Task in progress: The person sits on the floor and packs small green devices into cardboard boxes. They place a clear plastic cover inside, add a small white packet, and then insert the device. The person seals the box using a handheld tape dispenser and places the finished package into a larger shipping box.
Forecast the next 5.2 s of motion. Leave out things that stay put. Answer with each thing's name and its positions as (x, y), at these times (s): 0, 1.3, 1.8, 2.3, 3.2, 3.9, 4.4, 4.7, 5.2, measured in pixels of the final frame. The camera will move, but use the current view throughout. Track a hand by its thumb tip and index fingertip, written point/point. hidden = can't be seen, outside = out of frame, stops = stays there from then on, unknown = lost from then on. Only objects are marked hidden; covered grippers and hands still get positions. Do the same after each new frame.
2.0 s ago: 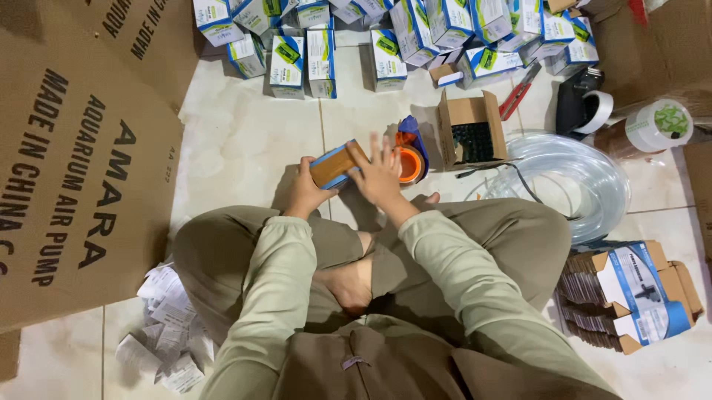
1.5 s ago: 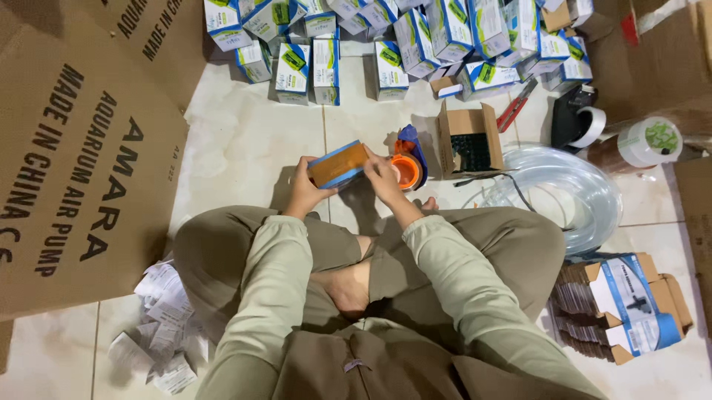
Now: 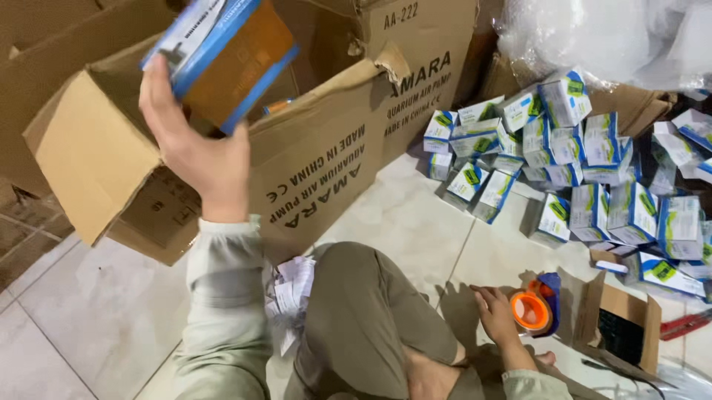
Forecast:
blue folding cardboard box: outside outside outside outside (496, 311) (491, 312) (492, 317) (498, 337) (514, 321)
right hand: (476, 295)/(470, 286) outside outside outside (523, 321)/(531, 318) (504, 321)/(517, 303) (491, 325)/(501, 310) (512, 315)/(498, 328) (469, 340)/(469, 335)

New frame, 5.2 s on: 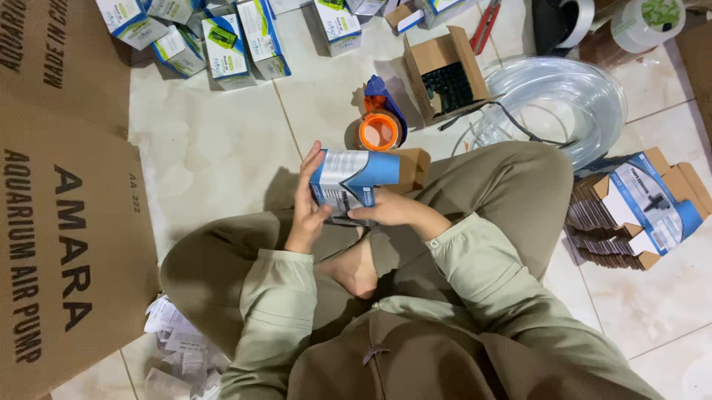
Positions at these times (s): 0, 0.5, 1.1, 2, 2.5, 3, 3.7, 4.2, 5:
blue folding cardboard box: (358, 181) (357, 176) (281, 154) (299, 155) (293, 156) (286, 156) (295, 145) stops
piece of clear plastic tubing: hidden hidden hidden (540, 157) (554, 151) (595, 138) (377, 225) (416, 192) (401, 195)
left hand: (333, 209)/(322, 152) (315, 175)/(324, 184) (257, 181)/(247, 171) (279, 175)/(262, 165) (273, 176)/(256, 168) (265, 176)/(243, 170) (323, 230)/(331, 232) (340, 230)/(350, 228) (375, 258)/(379, 246)
right hand: (348, 214)/(347, 207) (343, 204)/(329, 185) (434, 130)/(439, 103) (540, 160)/(545, 156) (551, 162)/(563, 148) (602, 134)/(613, 122) (417, 239)/(411, 234) (508, 209)/(490, 217) (462, 210)/(427, 200)

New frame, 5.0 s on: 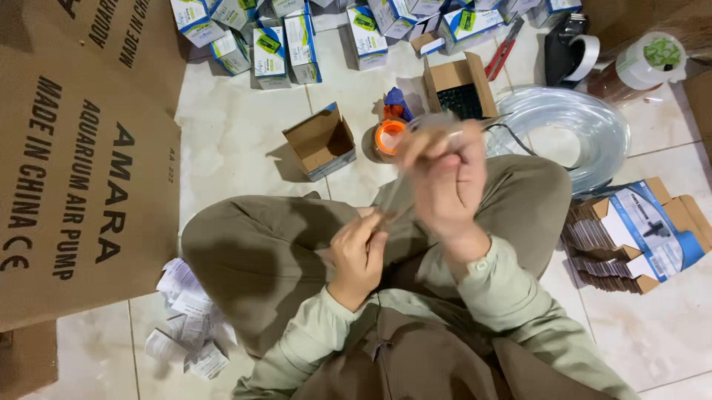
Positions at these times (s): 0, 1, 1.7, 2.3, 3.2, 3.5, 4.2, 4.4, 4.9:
piece of clear plastic tubing: (405, 167) (352, 208) (359, 186) (325, 168) (320, 162) (318, 160) (323, 154) stops
left hand: (378, 229)/(383, 223) (351, 215)/(344, 216) (341, 169)/(330, 141) (298, 159)/(291, 147) (303, 152)/(297, 148) (302, 149)/(293, 149) (293, 163)/(291, 167) stops
right hand: (448, 160)/(423, 159) (345, 229)/(359, 217) (358, 158)/(350, 176) (310, 165)/(309, 158) (322, 171)/(325, 174) (323, 160)/(324, 164) (440, 121)/(443, 105) (441, 125)/(443, 116) (450, 115)/(446, 118)

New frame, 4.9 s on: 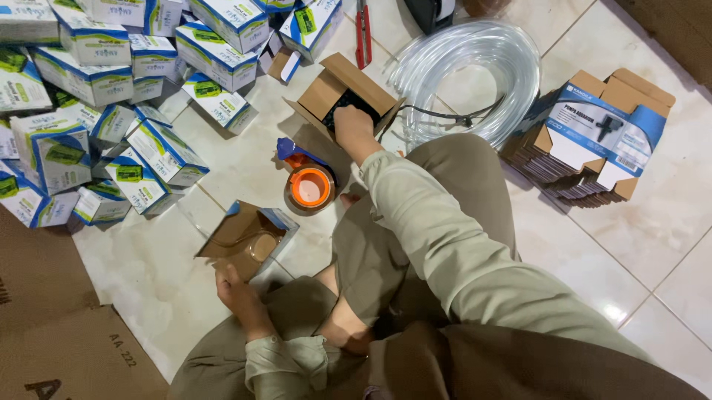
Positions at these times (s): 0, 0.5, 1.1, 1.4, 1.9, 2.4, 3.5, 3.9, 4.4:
blue folding cardboard box: (247, 239) (249, 236) (249, 236) (248, 233) (260, 227) (262, 226) (238, 233) (240, 235) (220, 251)
small dark green air stone: hidden (340, 103) (250, 235) hidden hidden hidden hidden hidden hidden
white, blue and green pump box: (167, 152) (167, 152) (167, 152) (167, 152) (167, 152) (167, 152) (167, 152) (171, 148) (155, 241)
left hand: (228, 266)/(230, 264) (234, 273)/(213, 271) (223, 278)/(205, 271) (216, 280)/(211, 266) (222, 278)/(201, 261) (224, 275)/(213, 259) (198, 273)/(187, 264) (201, 267)/(197, 258) (212, 280)/(182, 285)
right hand: (347, 125)/(346, 131) (348, 112)/(341, 110) (252, 222)/(243, 221) (236, 238)/(222, 227) (262, 243)/(259, 245) (268, 234)/(274, 236) (175, 180)/(155, 173) (196, 183)/(182, 174) (162, 275)/(125, 257)

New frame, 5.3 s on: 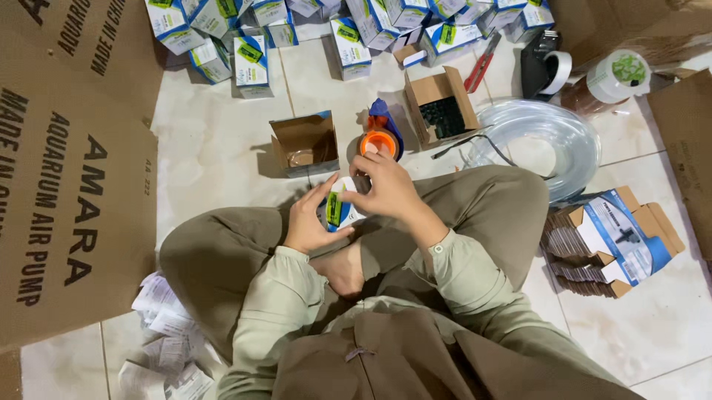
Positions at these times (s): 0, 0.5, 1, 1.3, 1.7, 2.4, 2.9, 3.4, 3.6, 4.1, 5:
white, blue and green pump box: (344, 206) (354, 211) (339, 209) (339, 228) (346, 210) (346, 210) (339, 191) (320, 187) (319, 184) (339, 182) (345, 200)
green air pump with black cord: hidden hidden hidden hidden hidden hidden hidden (332, 189) (328, 174) (335, 183) (349, 201)
left hand: (355, 233)/(337, 174) (357, 243)/(352, 184) (340, 229)/(337, 190) (318, 231)/(332, 218) (362, 234)/(339, 175) (360, 238)/(322, 180) (354, 217)/(313, 177) (343, 209)/(292, 181) (339, 201)/(299, 180) (340, 203)/(319, 186) (359, 224)/(311, 181)
right hand: (338, 199)/(355, 178) (351, 224)/(358, 189) (360, 193)/(351, 156) (349, 220)/(326, 183) (342, 191)/(337, 171) (340, 176)/(342, 174) (345, 186)/(346, 164) (352, 172)/(347, 157) (333, 189)/(331, 178) (316, 213)/(311, 207) (338, 234)/(336, 175)

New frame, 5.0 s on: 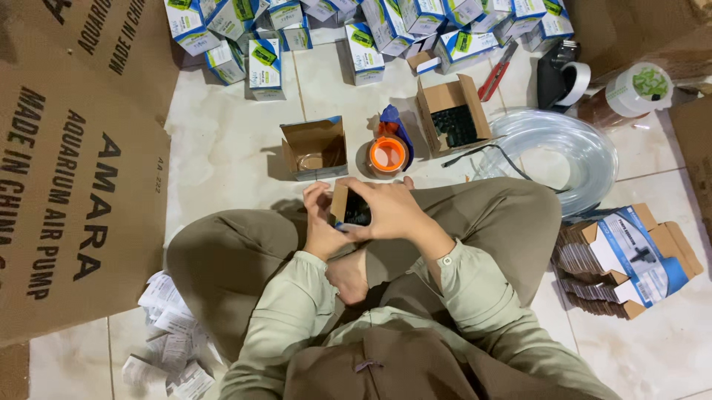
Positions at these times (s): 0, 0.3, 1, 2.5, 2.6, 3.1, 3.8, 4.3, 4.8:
white, blue and green pump box: (353, 207) (355, 184) (311, 189) (238, 186) (250, 177) (266, 151) (266, 155) stops
green air pump with black cord: (357, 208) hidden hidden (353, 177) (352, 167) (316, 157) stops
left hand: (366, 231)/(320, 187) (340, 229)/(289, 173) (332, 195)/(263, 180) (224, 188)/(238, 172) (242, 190)/(254, 173) (233, 171)/(254, 159) stops
right hand: (345, 240)/(345, 181) (370, 178)/(391, 142) (347, 178)/(335, 167) (357, 180)/(342, 163) (346, 179)/(348, 148) (326, 173)/(314, 130) (325, 165)/(336, 158) (312, 167)/(318, 153) (329, 155)/(332, 157)

